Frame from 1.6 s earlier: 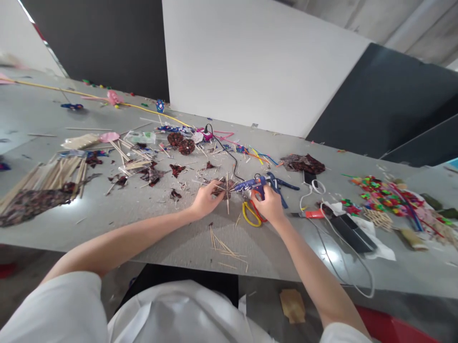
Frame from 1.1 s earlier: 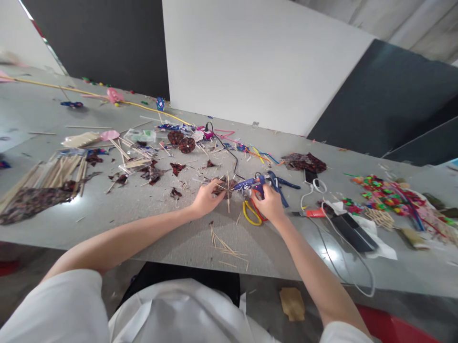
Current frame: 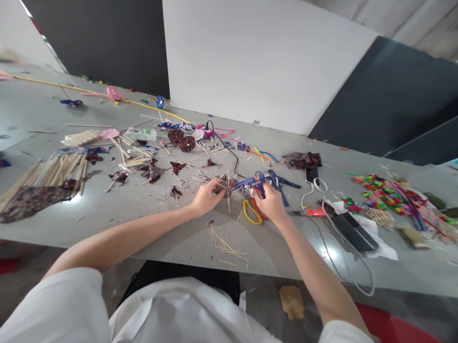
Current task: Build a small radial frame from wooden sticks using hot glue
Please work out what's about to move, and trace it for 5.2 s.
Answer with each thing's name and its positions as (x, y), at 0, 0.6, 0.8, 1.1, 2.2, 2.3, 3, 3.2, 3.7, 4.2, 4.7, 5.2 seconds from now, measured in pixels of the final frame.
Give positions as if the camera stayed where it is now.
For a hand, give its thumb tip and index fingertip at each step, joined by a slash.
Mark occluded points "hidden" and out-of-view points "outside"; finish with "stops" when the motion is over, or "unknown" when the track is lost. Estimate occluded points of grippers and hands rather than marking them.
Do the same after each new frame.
blue hot glue gun: (253, 181) (253, 181) (252, 181) (255, 181) (263, 180) stops
right hand: (255, 191)/(256, 182) (255, 190)/(256, 183) (255, 190)/(256, 185) (256, 189)/(258, 185) (236, 198)/(237, 196) (236, 199)/(237, 197) stops

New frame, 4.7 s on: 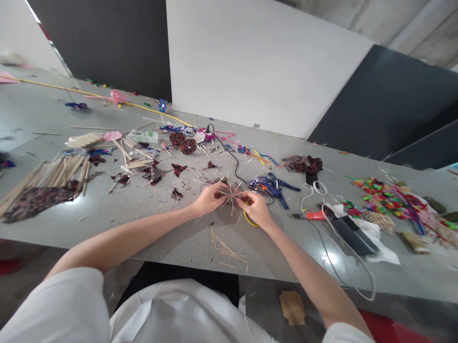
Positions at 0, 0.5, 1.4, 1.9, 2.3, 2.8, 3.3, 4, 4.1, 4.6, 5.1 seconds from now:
radial wooden stick frame: (231, 195) (231, 196) (232, 197) (232, 194) (228, 183) (228, 184) (229, 185) (227, 185) (227, 186) (225, 185) (217, 179)
left hand: (230, 197)/(229, 191) (229, 197)/(229, 191) (223, 195)/(227, 191) (226, 192)/(225, 189) (224, 184)/(220, 179) (227, 183)/(222, 181) (224, 184)/(223, 186) (226, 186)/(223, 192) (225, 186)/(223, 192) (224, 184)/(221, 189) (216, 176)/(214, 180)
right hand: (236, 199)/(239, 201) (237, 199)/(239, 201) (238, 199)/(239, 201) (236, 197)/(237, 200) (235, 186)/(234, 187) (235, 189)/(234, 190) (235, 189)/(234, 191) (233, 190)/(232, 192) (234, 190)/(232, 193) (236, 189)/(235, 188) (230, 195)/(231, 192)

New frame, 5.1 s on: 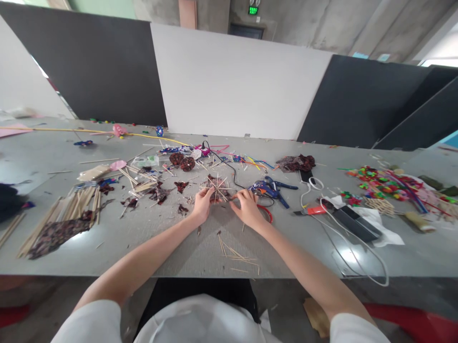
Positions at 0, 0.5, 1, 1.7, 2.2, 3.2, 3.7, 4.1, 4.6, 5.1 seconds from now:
radial wooden stick frame: (218, 190) (228, 200) (218, 192) (217, 191) (222, 191) (227, 175) (227, 178) stops
blue hot glue gun: (262, 188) (262, 188) (262, 188) (262, 188) (259, 185) (245, 166) stops
left hand: (216, 188)/(215, 192) (227, 198)/(226, 203) (217, 191)/(216, 195) (217, 190)/(215, 194) (221, 187)/(220, 194) (227, 173)/(223, 180) (226, 175)/(221, 182) (226, 173)/(221, 180) (225, 179)/(225, 177) (226, 180)/(222, 178)
right hand: (232, 203)/(232, 200) (232, 204)/(227, 200) (249, 189)/(244, 194) (299, 169)/(288, 177) (266, 193)/(271, 197) (248, 172)/(252, 172) (254, 185)/(255, 189) (256, 186)/(258, 189) (265, 180)/(264, 182) (248, 188)/(252, 191)

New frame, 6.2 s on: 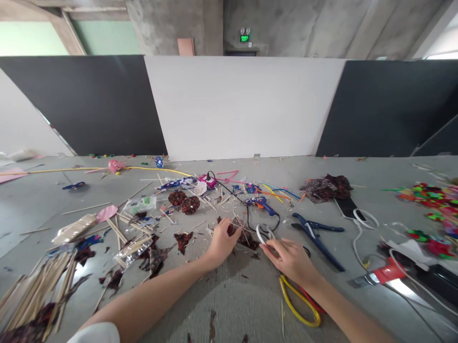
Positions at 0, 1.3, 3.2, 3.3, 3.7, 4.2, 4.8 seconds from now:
white plastic ring: (266, 234) (259, 238) (255, 240) stops
left hand: (239, 227)/(232, 234) (237, 225)/(233, 237) (234, 225)/(229, 235) (231, 223)/(226, 234) (216, 220)/(219, 222) (244, 252)/(254, 250) (251, 252)/(255, 251)
right hand: (264, 245)/(268, 249) (262, 251)/(259, 248) (275, 262)/(249, 252) (275, 262)/(250, 253) (276, 263)/(249, 252) (273, 261)/(249, 250) (266, 255)/(253, 245)

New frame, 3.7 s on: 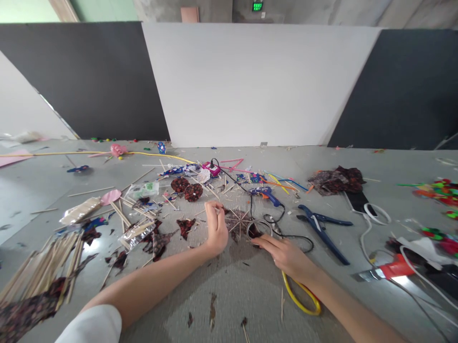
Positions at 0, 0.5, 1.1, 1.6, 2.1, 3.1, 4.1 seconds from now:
left hand: (219, 209)/(222, 211) (247, 242)/(257, 240) (255, 242)/(258, 241) (254, 239)/(258, 238) (253, 235)/(256, 234) (254, 239)/(257, 235) (254, 242)/(252, 245)
right hand: (278, 253)/(252, 241) (276, 251)/(252, 240) (270, 246)/(257, 235) (270, 240)/(263, 236) (270, 236)/(261, 227) (272, 235)/(266, 223) (271, 236)/(267, 228)

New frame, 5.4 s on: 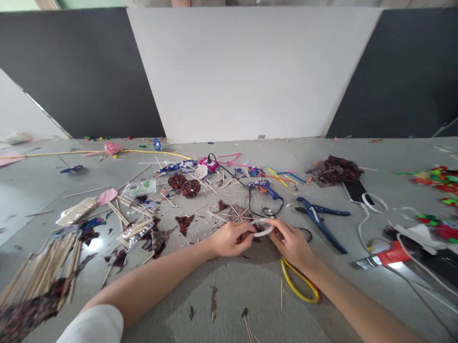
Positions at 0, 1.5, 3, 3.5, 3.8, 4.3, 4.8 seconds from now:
left hand: (251, 237)/(256, 237) (254, 233)/(255, 235) (256, 246)/(257, 244) (255, 240)/(257, 240) stops
right hand: (269, 231)/(263, 224) (270, 230)/(265, 219) (271, 237)/(265, 237) stops

